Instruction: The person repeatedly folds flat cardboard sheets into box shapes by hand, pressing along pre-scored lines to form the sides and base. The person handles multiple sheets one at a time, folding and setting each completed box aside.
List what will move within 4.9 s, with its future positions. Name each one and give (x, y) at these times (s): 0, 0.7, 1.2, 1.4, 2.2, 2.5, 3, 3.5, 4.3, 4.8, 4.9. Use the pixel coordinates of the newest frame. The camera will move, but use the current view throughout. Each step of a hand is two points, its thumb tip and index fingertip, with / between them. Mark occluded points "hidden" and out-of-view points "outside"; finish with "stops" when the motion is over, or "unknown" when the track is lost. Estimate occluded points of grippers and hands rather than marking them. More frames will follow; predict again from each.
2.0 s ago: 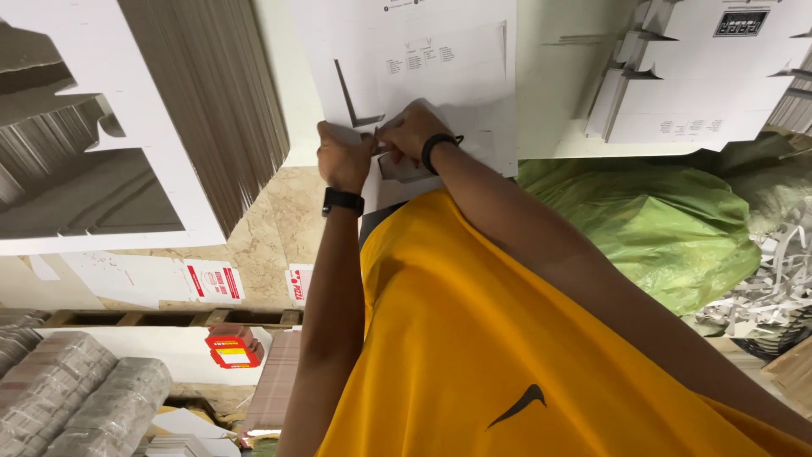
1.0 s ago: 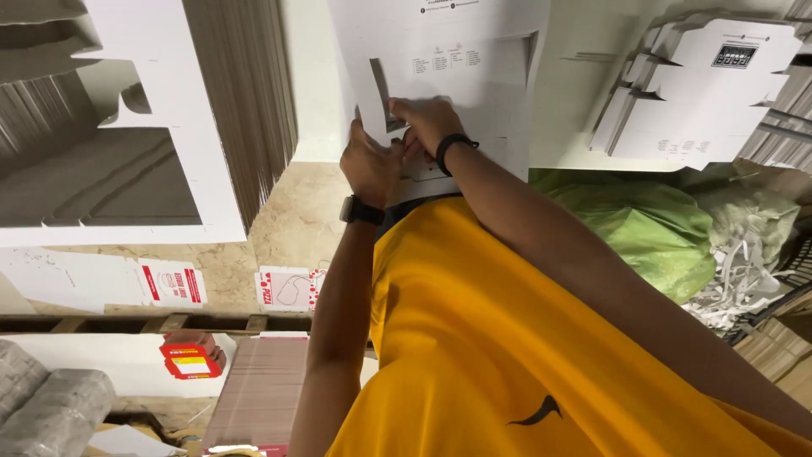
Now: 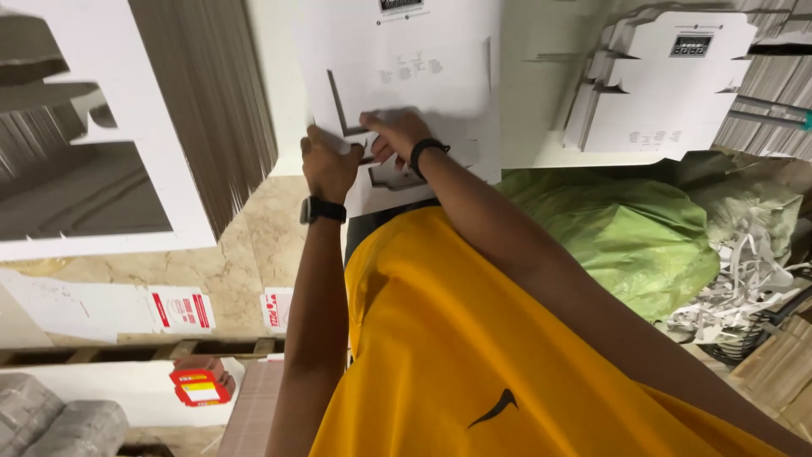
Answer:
stack of white die-cut cardboard sheets: (403, 66) (407, 66) (407, 74) (404, 73) (419, 50) (402, 81) (394, 78) (389, 71) (392, 41) (385, 43) (388, 50)
bunch of white cut-out box blanks: (416, 114) (419, 110) (414, 114) (416, 114) (427, 103) (418, 114) (405, 116) (398, 122) stops
left hand: (356, 153)/(323, 133) (363, 152)/(332, 140) (370, 158)/(336, 152) (366, 149)/(333, 150) (389, 148)/(341, 135) (358, 150)/(323, 136) (340, 141)/(311, 132) (442, 110)/(396, 51) (468, 90)/(394, 31) (451, 100)/(384, 33) (467, 95)/(386, 33)
right hand: (356, 116)/(369, 128) (379, 129)/(386, 146) (367, 148)/(384, 162) (358, 153)/(387, 159) (400, 154)/(398, 136) (387, 148)/(391, 153) (467, 155)/(493, 151) (473, 129)/(475, 137) (476, 99)/(483, 97) (465, 110)/(475, 107) (472, 116)/(480, 103)

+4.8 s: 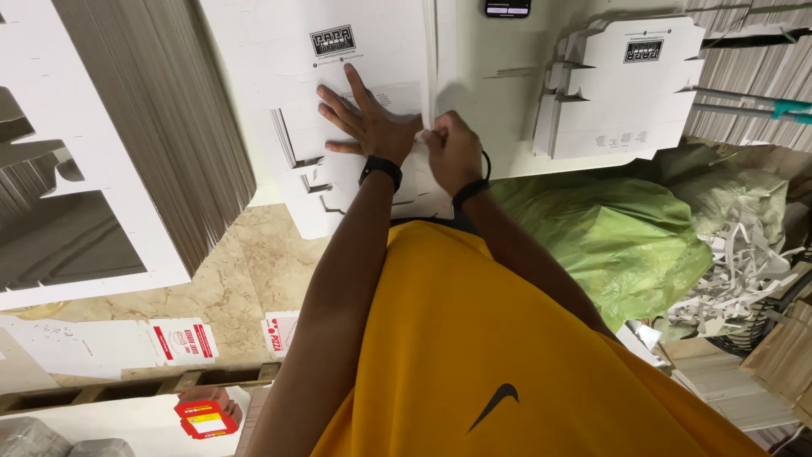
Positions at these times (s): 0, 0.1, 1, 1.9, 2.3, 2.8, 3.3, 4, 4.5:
stack of white die-cut cardboard sheets: (345, 79) (349, 84) (351, 97) (357, 100) (362, 100) (364, 107) (366, 102) (362, 101) (351, 87)
left hand: (415, 125)/(342, 70) (430, 119)/(345, 70) (443, 158)/(370, 90) (421, 189)/(401, 106) (429, 184)/(404, 106) (420, 191)/(404, 106) (426, 188)/(408, 104) (432, 191)/(404, 107) (409, 161)/(389, 94)
right hand: (427, 134)/(437, 131) (435, 139)/(443, 126) (446, 152)/(449, 148) (425, 179)/(433, 182) (427, 172)/(429, 177) (425, 170)/(435, 182) (429, 170)/(432, 181) (454, 149)/(435, 184) (425, 142)/(431, 163)

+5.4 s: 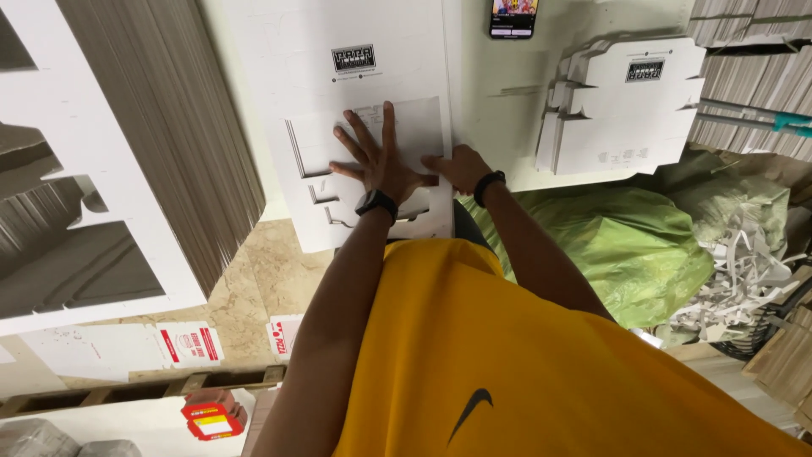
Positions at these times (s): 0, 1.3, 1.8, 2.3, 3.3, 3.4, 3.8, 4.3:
stack of white die-cut cardboard sheets: (358, 91) (357, 105) (354, 104) (351, 94) (357, 91) (354, 91) (358, 92) (363, 130)
bunch of white cut-out box blanks: (368, 163) (365, 165) (365, 162) (367, 161) (374, 168) (371, 169) (374, 157) (398, 173)
left hand: (438, 178)/(384, 105) (428, 178)/(384, 107) (427, 178)/(383, 107) (417, 175)/(382, 105) (419, 238)/(409, 184) (401, 263)/(400, 220) (385, 236)/(388, 215) (373, 203)/(369, 172)
right hand: (424, 164)/(440, 181) (428, 170)/(449, 184) (426, 169)/(450, 182) (419, 173)/(441, 179) (447, 201)/(452, 195) (453, 199)/(456, 198) (431, 209)/(424, 209) (429, 208)/(437, 200)

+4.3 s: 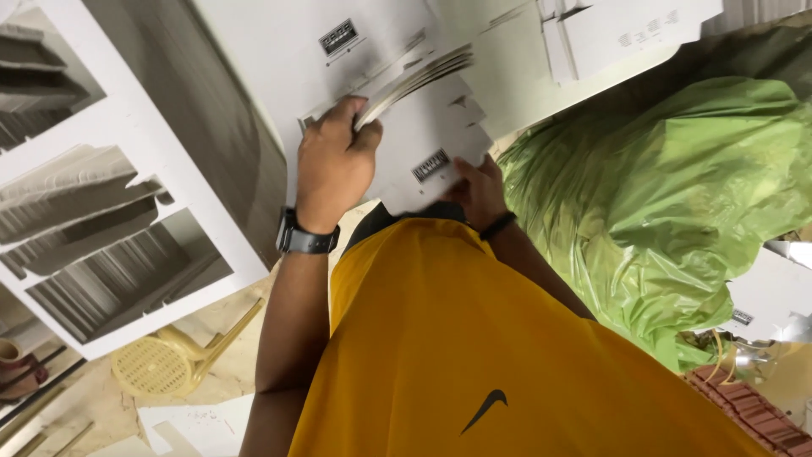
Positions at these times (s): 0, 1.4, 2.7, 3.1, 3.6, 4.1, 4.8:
stack of white die-cut cardboard sheets: (349, 57) (361, 24) outside outside outside outside (354, 52)
bunch of white cut-out box blanks: (419, 137) outside hidden hidden hidden hidden hidden
left hand: (379, 122)/(372, 105) (410, 188)/(413, 163) unknown
right hand: (459, 158)/(465, 151) outside (594, 70)/(620, 3) (590, 57)/(606, 0) (574, 61)/(578, 21) (552, 68)/(550, 39) (437, 78)/(454, 85)

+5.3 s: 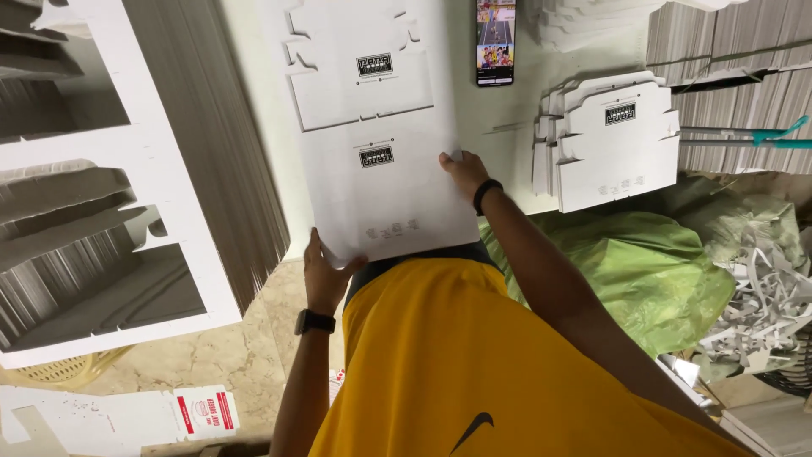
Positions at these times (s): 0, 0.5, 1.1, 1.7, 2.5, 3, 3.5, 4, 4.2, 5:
stack of white die-cut cardboard sheets: (374, 121) (374, 124) (378, 130) (381, 136) (382, 138) (381, 142) (383, 141) (373, 139) stops
left hand: (367, 257)/(313, 226) (347, 271)/(316, 231) (349, 269)/(321, 237) (347, 268)/(329, 243) (346, 266)/(332, 243) (341, 231)/(330, 231) (347, 230)/(329, 230) (342, 222)/(325, 223) (338, 225)/(326, 226) (343, 248)/(331, 249)
right hand: (438, 156)/(450, 157) (440, 156)/(458, 158) (457, 234)/(480, 198) (467, 240)/(474, 211) (464, 241)/(475, 210) (481, 224)/(479, 195) (357, 239)/(376, 250) (338, 245)/(363, 248) (330, 235)/(356, 246) (330, 231)/(355, 243)

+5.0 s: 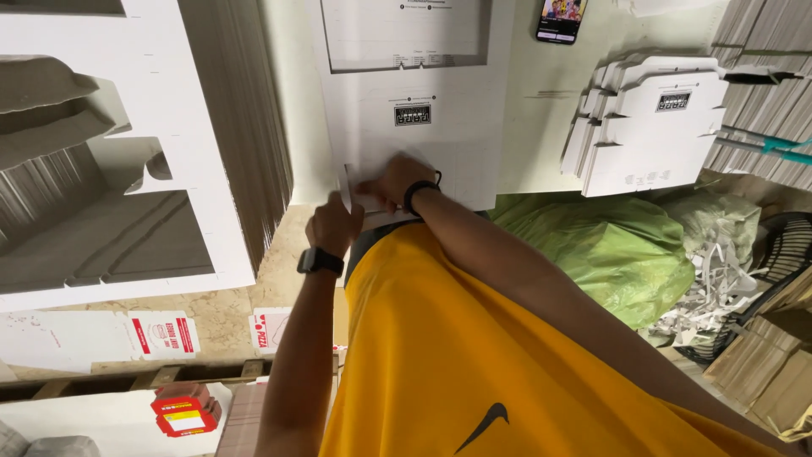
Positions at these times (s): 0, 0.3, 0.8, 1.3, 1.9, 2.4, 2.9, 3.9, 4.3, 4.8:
stack of white die-cut cardboard sheets: (414, 86) (410, 91) (414, 108) (414, 114) (409, 102) (406, 84) (406, 76) (409, 87) stops
left hand: (358, 206)/(341, 204) (364, 211)/(355, 218) (349, 225)/(371, 215) (371, 223)/(392, 228) (344, 211)/(339, 217) (350, 203)/(328, 199) (457, 203)/(478, 140) (465, 191)/(472, 111) (457, 179)/(469, 101) (355, 133)/(321, 104)
right hand: (354, 190)/(380, 206) (355, 191)/(379, 208) (406, 212)/(427, 217) (404, 214)/(426, 217) (404, 201)/(421, 207) (498, 194)/(493, 201) (486, 182)/(468, 187) (475, 188)/(479, 192) (445, 174)/(461, 187) (473, 192)/(496, 171)

